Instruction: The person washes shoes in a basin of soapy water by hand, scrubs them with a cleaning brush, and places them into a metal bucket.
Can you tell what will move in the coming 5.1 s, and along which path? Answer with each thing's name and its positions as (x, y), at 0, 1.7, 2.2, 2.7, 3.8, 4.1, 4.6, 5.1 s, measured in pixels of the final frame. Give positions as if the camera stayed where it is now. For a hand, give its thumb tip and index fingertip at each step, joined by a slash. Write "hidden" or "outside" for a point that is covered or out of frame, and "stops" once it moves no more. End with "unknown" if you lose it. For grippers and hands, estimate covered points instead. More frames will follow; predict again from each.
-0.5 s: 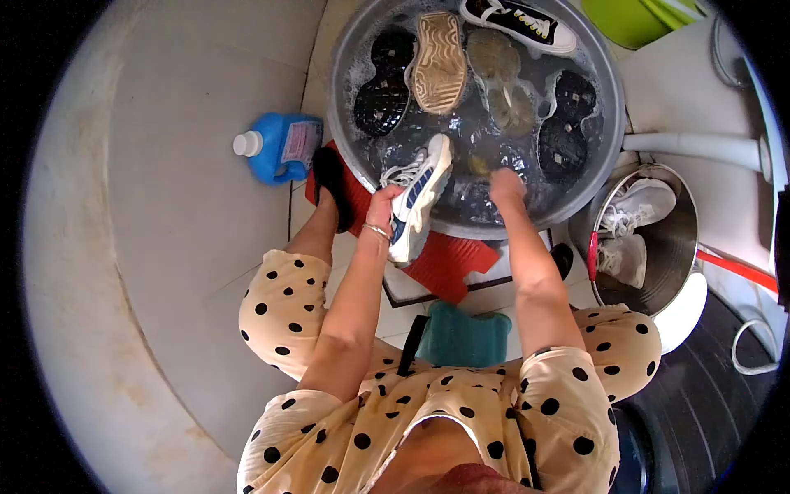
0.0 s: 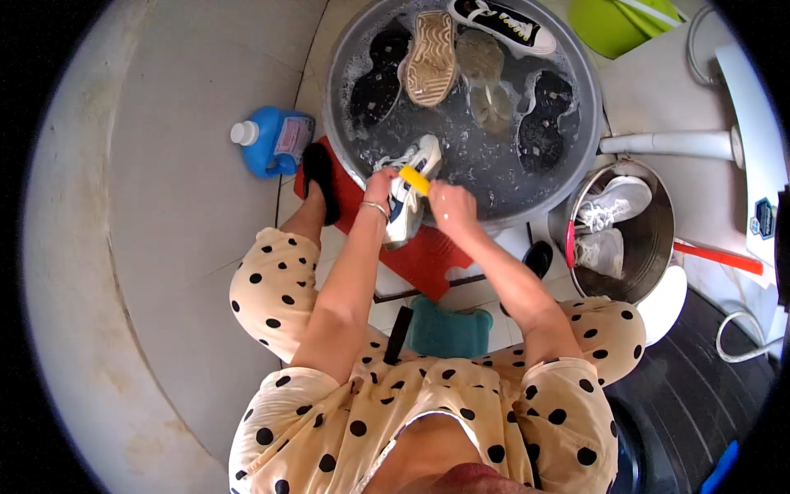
white sneaker with navy stripes: (410, 195) (450, 126) (453, 139) (461, 148) (458, 151) (449, 163) (434, 203) (441, 220)
yellow and red scrub brush: (417, 182) (466, 134) (482, 135) (465, 118) (478, 156) (466, 170) hidden hidden
left hand: (394, 170)/(406, 174) (449, 153)/(445, 148) (464, 149)/(459, 155) (447, 160)/(455, 135) (462, 119)/(461, 113) (459, 130)/(452, 118) (453, 194)/(446, 182) (450, 204)/(432, 180)
right hand: (435, 186)/(439, 192) (459, 146)/(464, 143) (479, 158)/(483, 155) (474, 147)/(475, 144) (476, 182)/(482, 183) (473, 203)/(477, 201) (429, 237)/(428, 232) (445, 212)/(446, 215)

